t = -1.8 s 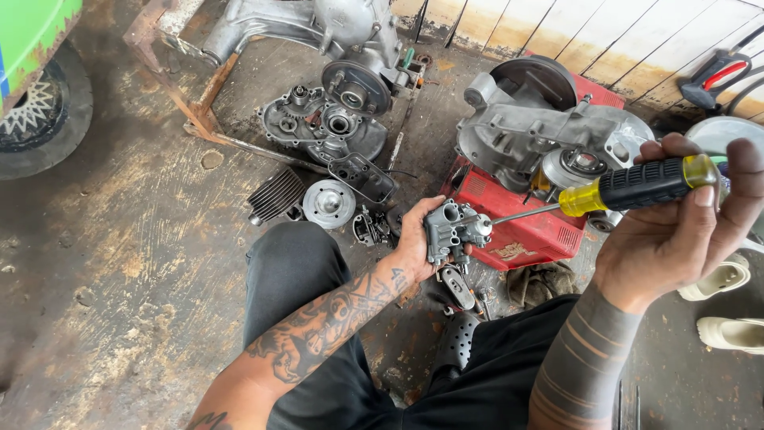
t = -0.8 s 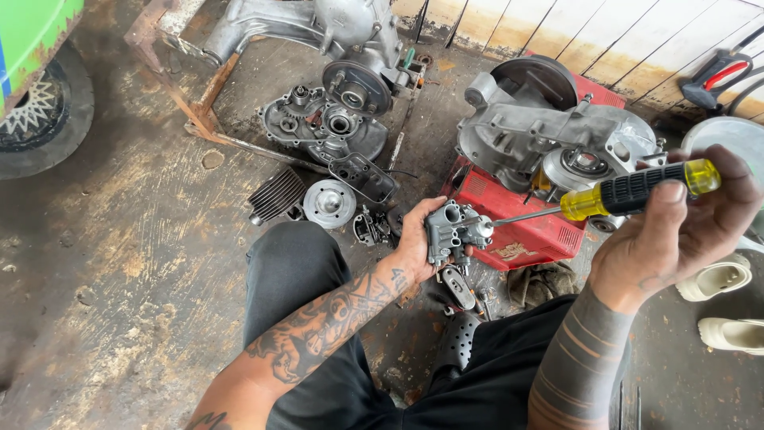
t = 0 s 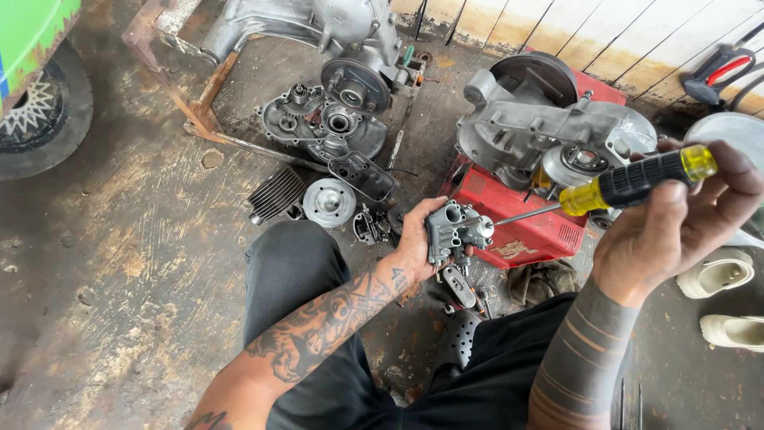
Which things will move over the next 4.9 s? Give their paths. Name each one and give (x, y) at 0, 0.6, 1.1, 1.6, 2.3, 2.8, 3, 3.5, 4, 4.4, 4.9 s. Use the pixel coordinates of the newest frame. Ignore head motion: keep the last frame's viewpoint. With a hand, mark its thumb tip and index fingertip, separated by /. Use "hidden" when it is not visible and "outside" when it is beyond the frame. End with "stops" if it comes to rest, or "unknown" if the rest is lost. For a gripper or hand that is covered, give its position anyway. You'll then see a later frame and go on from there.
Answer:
yellow and black screwdriver: (618, 188) (620, 187) (621, 190) (618, 190) (622, 190) (621, 198) (622, 189) (614, 194) (620, 194) (620, 190) (642, 190)
right hand: (680, 180)/(728, 154) (693, 187)/(735, 142) (713, 188)/(732, 146) (681, 185)/(728, 151) (709, 193)/(739, 142) (693, 187)/(732, 158) (707, 186)/(740, 139) (691, 187)/(719, 147) (674, 184)/(726, 151) (662, 181)/(730, 141) (712, 191)/(739, 176)

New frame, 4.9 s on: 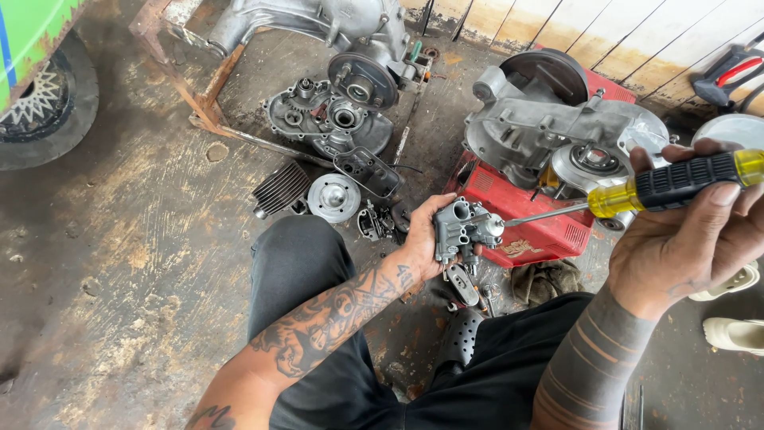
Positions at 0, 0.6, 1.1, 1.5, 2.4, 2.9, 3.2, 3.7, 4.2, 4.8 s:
grey metal carburetor: (463, 229) (454, 217) (453, 216) (454, 216) stops
yellow and black screwdriver: (653, 189) (555, 214) (511, 212) (512, 211) (521, 208) stops
small round metal cap with screw: (494, 225) (484, 208) stops
left hand: (449, 198)/(478, 212) (435, 183)/(457, 195) (440, 179)/(459, 189) (441, 178)/(459, 189) (444, 180)/(462, 191) stops
right hand: (726, 190)/(754, 175) (522, 222)/(533, 192) (481, 229)/(491, 200) (486, 225)/(494, 200) (489, 213)/(502, 202) (493, 215)/(497, 207) (496, 215)/(495, 202) (490, 212)/(500, 205) (492, 212)/(504, 203) (496, 212)/(496, 206)

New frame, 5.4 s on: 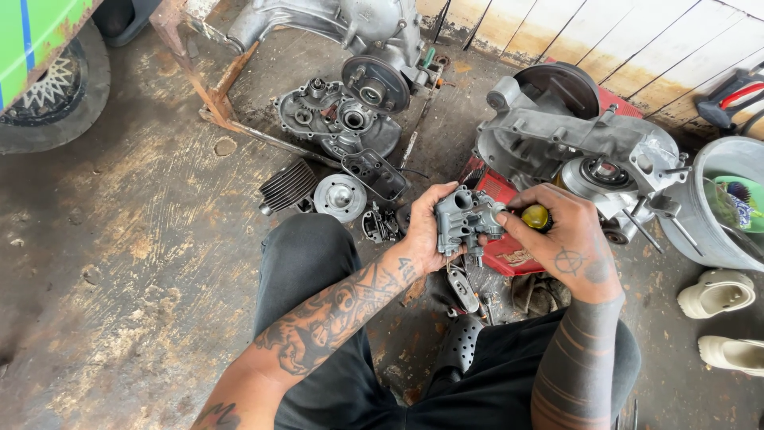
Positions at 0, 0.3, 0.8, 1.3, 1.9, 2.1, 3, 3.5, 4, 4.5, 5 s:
yellow and black screwdriver: (536, 217) (538, 218) (535, 221) (536, 217) (539, 219) (539, 222) (539, 222) (539, 221) (533, 221) (543, 220) (567, 213)
small round metal cap with screw: (499, 213) (499, 214) (498, 218) (500, 214) (500, 216) (500, 218) (500, 216) (500, 215) (502, 212) (508, 207) (528, 194)
right hand: (505, 217)/(514, 210) (505, 215)/(509, 211) (508, 219)/(507, 212) (507, 217)/(515, 209) (507, 218)/(512, 211) (507, 217)/(509, 211) (513, 217)/(509, 213) (510, 217)/(509, 208) (507, 218)/(509, 203) (507, 226)/(512, 193) (529, 214)/(539, 190)

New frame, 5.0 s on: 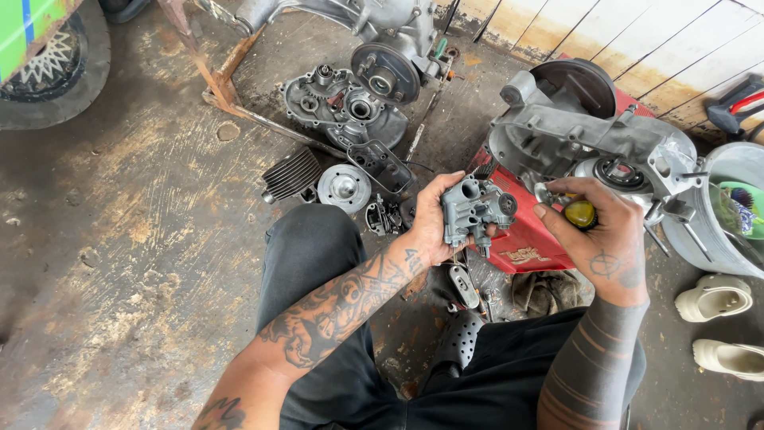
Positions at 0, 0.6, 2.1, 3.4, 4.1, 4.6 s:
grey metal carburetor: (475, 211) (393, 181) (385, 172) (417, 210) (382, 185) (426, 193)
yellow and black screwdriver: (580, 214) (482, 227) hidden (498, 206) hidden hidden
small round metal cap with screw: (542, 193) (463, 227) (390, 266) stops
small round mesh fuel filter: (509, 205) (421, 165) (413, 159) (448, 202) (411, 176) (457, 187)
left hand: (456, 176)/(483, 191) (365, 151)/(392, 154) (355, 144)/(384, 145) (391, 155)/(412, 167) (363, 149)/(387, 154) (411, 151)/(429, 167)
right hand: (542, 214)/(553, 190) (466, 238)/(465, 221) (412, 243)/(415, 230) (463, 217)/(469, 198) (405, 266)/(407, 261) (440, 229)/(438, 220)

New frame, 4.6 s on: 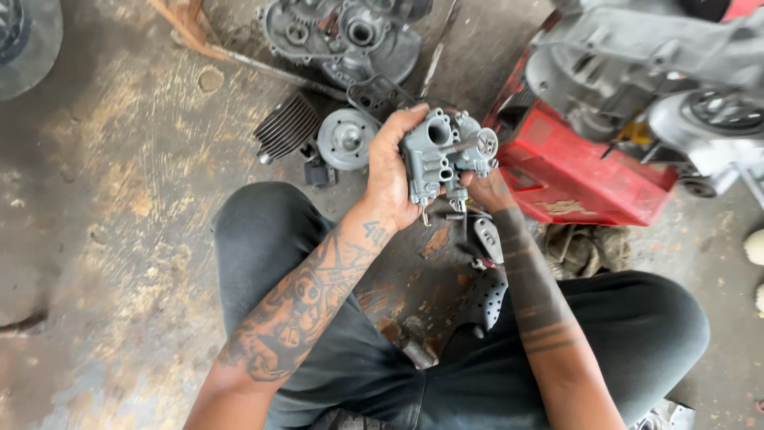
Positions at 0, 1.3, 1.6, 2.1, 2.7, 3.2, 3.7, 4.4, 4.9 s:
grey metal carburetor: (445, 155) (417, 126) (424, 133) (405, 152) (418, 177) (428, 198) (429, 196) (424, 192) (430, 190)
yellow and black screwdriver: hidden (703, 188) (707, 103) (555, 236) (527, 281) (530, 293) (526, 295) (526, 304) (499, 232)
small round mesh fuel filter: (487, 142) (455, 88) (464, 100) (447, 124) (468, 164) (484, 191) (484, 190) (488, 177) (492, 169)
left hand: (419, 100)/(447, 116) (374, 106)/(408, 85) (386, 98)/(416, 86) (348, 100)/(409, 78) (381, 140)/(432, 104) (396, 174)/(451, 132) (395, 174)/(448, 133) (417, 187)/(442, 135) (427, 179)/(440, 130)
right hand: (468, 169)/(465, 158) outside outside/(717, 131) (572, 234)/(536, 205) (520, 249)/(490, 226) (515, 249)/(500, 214) (505, 262)/(485, 234) (503, 246)/(498, 179) (491, 230)/(492, 167)

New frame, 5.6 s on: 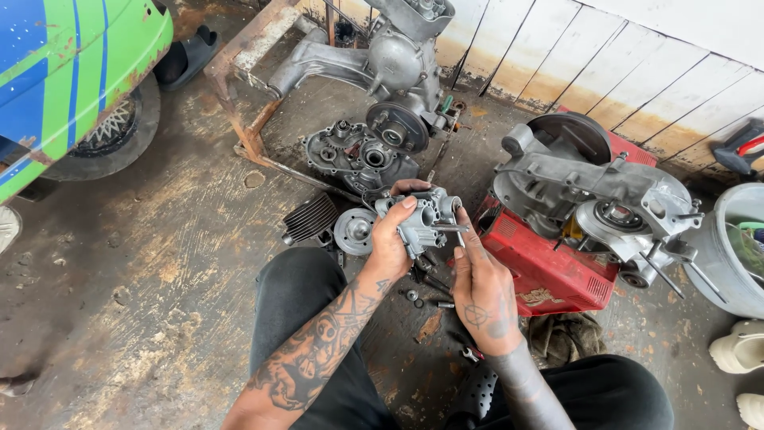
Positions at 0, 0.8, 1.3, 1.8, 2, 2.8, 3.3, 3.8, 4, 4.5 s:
grey metal carburetor: (420, 220) (422, 221) (415, 221) (416, 212) (418, 212) (439, 219) (449, 241) stops
yellow and black screwdriver: (461, 241) (465, 241) (475, 245) (480, 264) (482, 270) (489, 294) (530, 258) (522, 258) (523, 262) (531, 266)
left hand: (417, 205)/(425, 189) (403, 197)/(424, 183) (384, 182)/(412, 184) (389, 189)/(414, 192) (392, 188)/(417, 192) (417, 187)/(441, 196) (434, 199)/(457, 203) (431, 205)/(454, 205) (433, 205)/(456, 206) (439, 206)/(461, 207)
right hand: (459, 250)/(459, 208) (458, 247)/(460, 211) (472, 249)/(468, 220) (434, 325)/(420, 311) (437, 325)/(428, 310) (469, 259)/(466, 256) (477, 258)/(498, 215) (477, 255)/(491, 232) (479, 254)/(492, 231) (491, 257)/(497, 228)

